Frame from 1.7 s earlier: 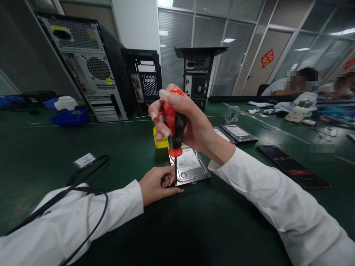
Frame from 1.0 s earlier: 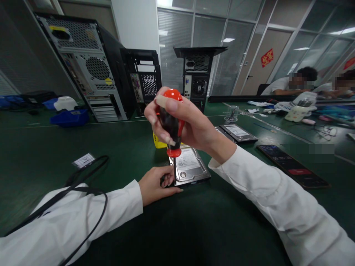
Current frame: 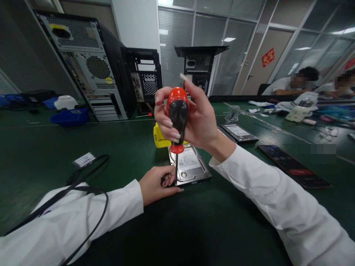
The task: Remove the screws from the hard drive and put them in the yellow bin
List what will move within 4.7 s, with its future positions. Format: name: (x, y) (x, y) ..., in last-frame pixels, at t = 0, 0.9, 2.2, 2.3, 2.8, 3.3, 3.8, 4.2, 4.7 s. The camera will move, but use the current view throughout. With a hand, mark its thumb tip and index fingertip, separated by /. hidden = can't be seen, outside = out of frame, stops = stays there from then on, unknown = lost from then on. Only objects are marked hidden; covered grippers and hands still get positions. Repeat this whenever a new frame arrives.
red and black screwdriver: (177, 128) (171, 131) (171, 128) (170, 128) (175, 128) (178, 130) (176, 129) (178, 129) (173, 129)
right hand: (183, 77)/(164, 105) (173, 83)/(151, 111) (172, 82)/(138, 93) (172, 82)/(145, 101) (180, 78)/(158, 96) (180, 83)/(166, 102) (181, 74)/(160, 104) (177, 82)/(168, 105) (178, 77)/(157, 107)

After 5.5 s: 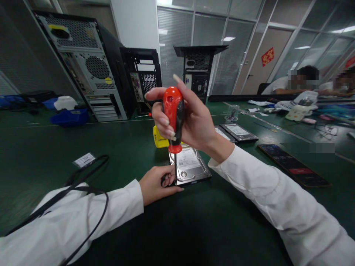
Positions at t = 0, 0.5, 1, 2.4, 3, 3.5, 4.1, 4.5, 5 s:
left hand: (183, 189)/(170, 185) (183, 189)/(170, 185) (183, 189)/(170, 185) (182, 189)/(171, 185) (182, 191)/(171, 185) (183, 190)/(173, 184) (184, 190)/(175, 182) (184, 188)/(175, 182) (184, 188)/(178, 183)
right hand: (179, 78)/(152, 100) (170, 85)/(167, 109) (178, 82)/(160, 109) (178, 77)/(150, 102) (169, 88)/(162, 109) (175, 82)/(171, 126) (186, 80)/(172, 118) (183, 80)/(157, 107) (187, 79)/(159, 108)

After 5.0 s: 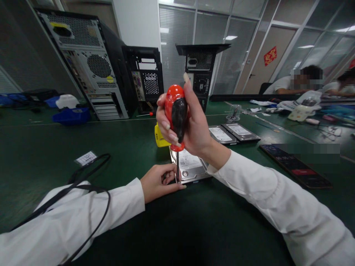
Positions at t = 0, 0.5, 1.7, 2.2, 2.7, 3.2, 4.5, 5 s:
right hand: (191, 76)/(162, 107) (190, 75)/(162, 106) (185, 78)/(152, 102) (187, 76)/(156, 104) (188, 76)/(155, 104) (187, 77)/(161, 106) (180, 75)/(167, 105) (180, 77)/(166, 103)

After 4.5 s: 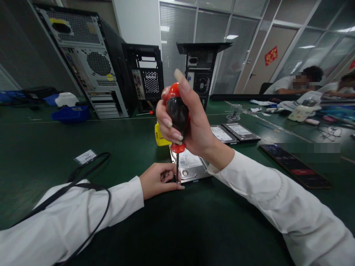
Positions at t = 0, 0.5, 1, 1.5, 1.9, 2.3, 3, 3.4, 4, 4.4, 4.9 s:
red and black screwdriver: (178, 126) (178, 125) (178, 125) (178, 125) (176, 125) (176, 125) (176, 125) (173, 125) (170, 127) (174, 127) (169, 127)
right hand: (182, 72)/(168, 103) (182, 74)/(167, 101) (183, 74)/(166, 101) (181, 73)/(164, 101) (186, 72)/(158, 103) (183, 74)/(158, 101) (186, 76)/(160, 102) (180, 78)/(148, 98) (170, 86)/(148, 96) (167, 94)/(159, 98) (171, 81)/(140, 92)

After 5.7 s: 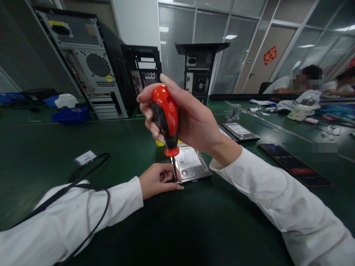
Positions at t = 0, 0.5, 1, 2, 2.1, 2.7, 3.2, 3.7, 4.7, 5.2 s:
red and black screwdriver: (169, 129) (175, 129) (173, 128) (179, 128) (179, 127) (174, 128) (177, 127) (174, 127) (182, 127) (180, 127)
right hand: (169, 78)/(141, 102) (161, 97)/(155, 99) (160, 90)/(156, 104) (168, 84)/(166, 107) (170, 81)/(165, 102) (177, 79)/(158, 103) (172, 84)/(164, 101) (175, 76)/(157, 103) (182, 72)/(174, 106) (182, 77)/(163, 100)

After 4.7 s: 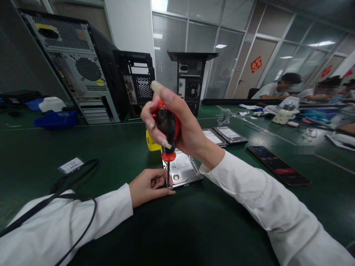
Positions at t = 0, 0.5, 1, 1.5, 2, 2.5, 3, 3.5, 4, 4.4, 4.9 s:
right hand: (165, 86)/(161, 115) (169, 88)/(150, 110) (156, 92)/(149, 109) (165, 88)/(145, 111) (159, 91)/(150, 112) (151, 103)/(149, 107) (159, 92)/(143, 108) (169, 84)/(146, 107) (151, 97)/(153, 125) (172, 82)/(152, 116) (164, 85)/(155, 115)

